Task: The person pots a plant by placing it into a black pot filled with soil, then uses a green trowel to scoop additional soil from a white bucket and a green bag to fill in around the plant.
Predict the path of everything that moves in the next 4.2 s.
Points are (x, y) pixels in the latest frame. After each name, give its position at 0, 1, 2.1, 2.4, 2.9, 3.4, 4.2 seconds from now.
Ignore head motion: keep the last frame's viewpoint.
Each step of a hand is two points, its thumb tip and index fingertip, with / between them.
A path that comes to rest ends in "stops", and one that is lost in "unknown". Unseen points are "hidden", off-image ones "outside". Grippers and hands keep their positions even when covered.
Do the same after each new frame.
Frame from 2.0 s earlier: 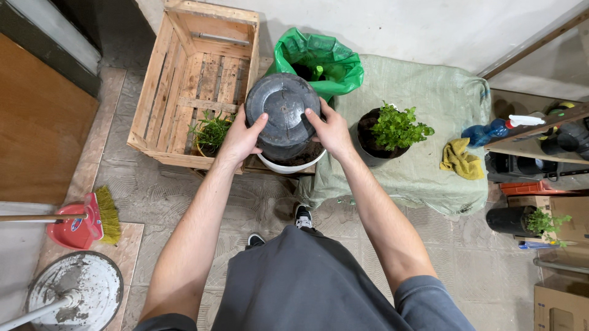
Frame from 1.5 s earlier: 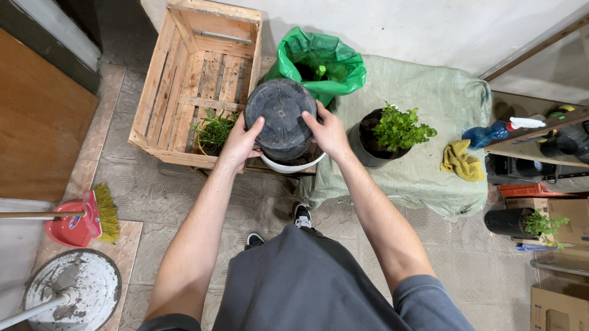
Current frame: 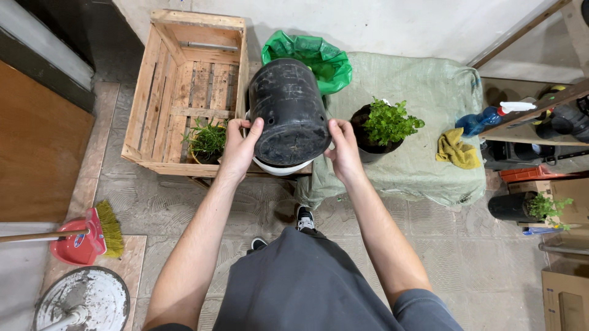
empty black plastic pot: (288, 112) (285, 120) (287, 131) (307, 102) (470, 31) (451, 83) (460, 90)
left hand: (258, 119)/(249, 124) (243, 123)/(244, 118) (250, 156)/(237, 114) (232, 111)/(247, 98) (353, 84)/(356, 91) (356, 90)/(357, 98) (304, 128)/(306, 133)
right hand: (333, 121)/(329, 122) (328, 126)/(322, 115) (330, 145)/(329, 116) (351, 126)/(352, 107) (494, 83)/(496, 78) (459, 107)/(462, 112) (415, 59)/(409, 63)

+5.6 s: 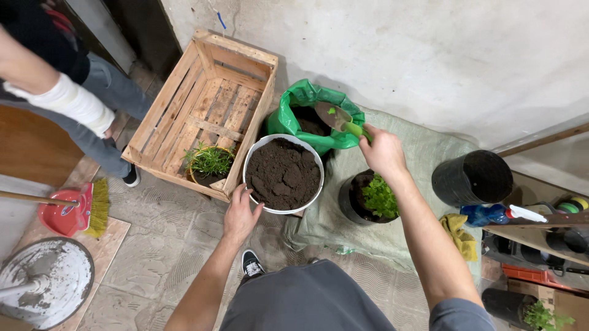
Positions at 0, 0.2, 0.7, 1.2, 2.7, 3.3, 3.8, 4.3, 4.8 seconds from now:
green-handled garden trowel: (345, 123) (345, 136) (320, 192) (310, 190) (309, 179) (315, 173) (304, 173) (299, 182) (292, 194)
right hand: (362, 137)/(364, 126) (369, 162)/(371, 145) (340, 213)/(339, 196) (327, 215)/(325, 195) (321, 197)/(319, 182) (325, 187)/(326, 179) (314, 185)/(314, 174) (312, 204)/(309, 188) (308, 213)/(304, 197)

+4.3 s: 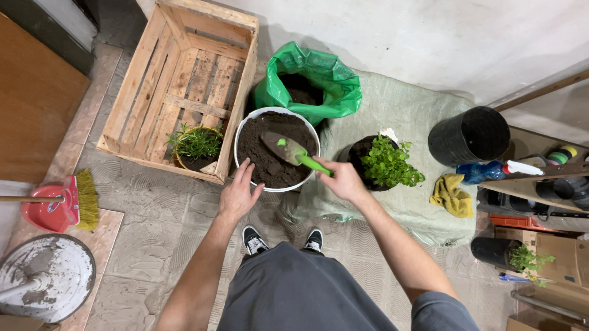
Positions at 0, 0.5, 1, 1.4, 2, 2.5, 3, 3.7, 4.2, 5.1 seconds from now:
green-handled garden trowel: (298, 156) (292, 169) (290, 169) (285, 158) (311, 148) (354, 87) (327, 74) (308, 79) (296, 94) (291, 97)
left hand: (264, 185)/(254, 166) (262, 186)/(250, 173) (260, 181)/(247, 176) (259, 179)/(244, 166) (267, 174)/(261, 159) (277, 101)/(265, 88) (261, 57)/(255, 64) (272, 70)/(264, 78) (277, 70)/(271, 75) (271, 66)/(270, 66)
right hand: (315, 178)/(310, 161) (310, 187)/(305, 171) (311, 187)/(304, 172) (304, 175)/(300, 161) (334, 170)/(333, 162) (366, 96)/(373, 90) (341, 82)/(346, 79) (317, 84)/(319, 91) (306, 98)/(308, 100) (297, 101)/(300, 102)

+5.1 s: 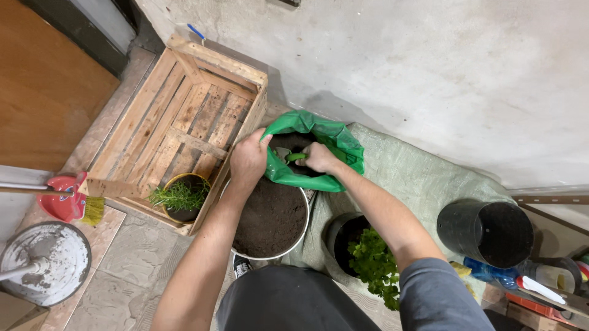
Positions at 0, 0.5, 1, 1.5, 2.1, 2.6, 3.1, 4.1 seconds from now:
green-handled garden trowel: (290, 157) (316, 152) (346, 167) (432, 214) (457, 276) (430, 276) (421, 263) (423, 252)
left hand: (268, 133)/(269, 130) (265, 133)/(257, 130) (285, 165)/(278, 153) (327, 249)/(323, 247) (382, 305)/(382, 272) (395, 297)/(383, 266) (395, 293)/(384, 266) (378, 291)/(372, 277)
right hand: (296, 163)/(300, 163) (337, 163)/(336, 154) (369, 183)/(367, 171) (458, 245)/(459, 228) (481, 304)/(480, 287) (459, 291)/(455, 274) (435, 258)/(428, 242) (427, 247)/(427, 240)

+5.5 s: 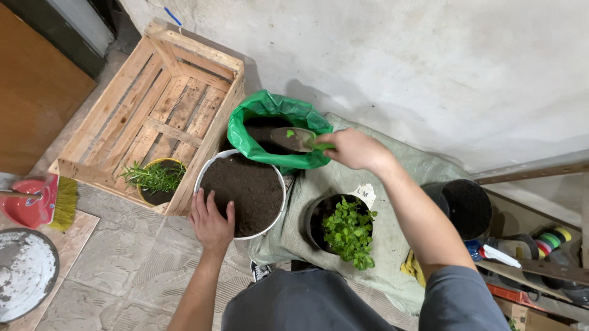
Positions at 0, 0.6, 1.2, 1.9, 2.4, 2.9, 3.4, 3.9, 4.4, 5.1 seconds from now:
green-handled garden trowel: (310, 143) (293, 131) (286, 141) (278, 136) (300, 138) (344, 150) (410, 189) (411, 224) (400, 228) (382, 217)
left hand: (233, 202)/(212, 191) (234, 203)/(216, 193) (233, 201)/(215, 191) (233, 201)/(215, 192) (233, 201)/(216, 191) (237, 200)/(219, 190) (253, 210)/(241, 200) (368, 264)/(367, 245) (389, 250)/(375, 230) (389, 258)/(375, 238)
right hand: (323, 152)/(314, 145) (302, 144)/(302, 147) (295, 149)/(296, 148) (288, 144)/(285, 136) (314, 149)/(310, 138) (360, 167)/(357, 149) (429, 209)/(427, 189) (430, 240)/(422, 222) (419, 239)/(408, 224) (379, 215)/(373, 205)

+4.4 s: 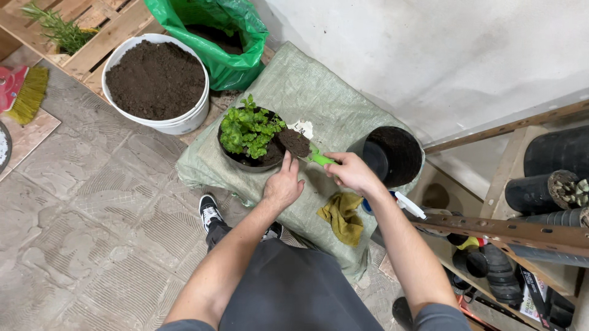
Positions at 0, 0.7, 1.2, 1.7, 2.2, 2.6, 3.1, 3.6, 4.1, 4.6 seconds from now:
green-handled garden trowel: (313, 154) (290, 130) (292, 130) (293, 132) (292, 140) (292, 143) (300, 144) (289, 153) (287, 163) (273, 167)
left hand: (304, 184)/(296, 161) (299, 188)/(292, 168) (292, 186)/(289, 171) (281, 183)/(279, 173) (264, 183)/(261, 176) (245, 195)/(241, 191) (205, 230)/(201, 234) (177, 220)/(177, 221) (150, 204)/(149, 207) (169, 192)/(171, 191)
right hand: (327, 167)/(325, 156) (283, 122)/(286, 119) (286, 132)/(285, 126) (287, 135)/(285, 128) (292, 143)/(288, 136) (292, 150)/(288, 142) (296, 149)/(292, 137) (283, 159)/(280, 150) (278, 160)/(283, 156) (281, 157)/(280, 163)

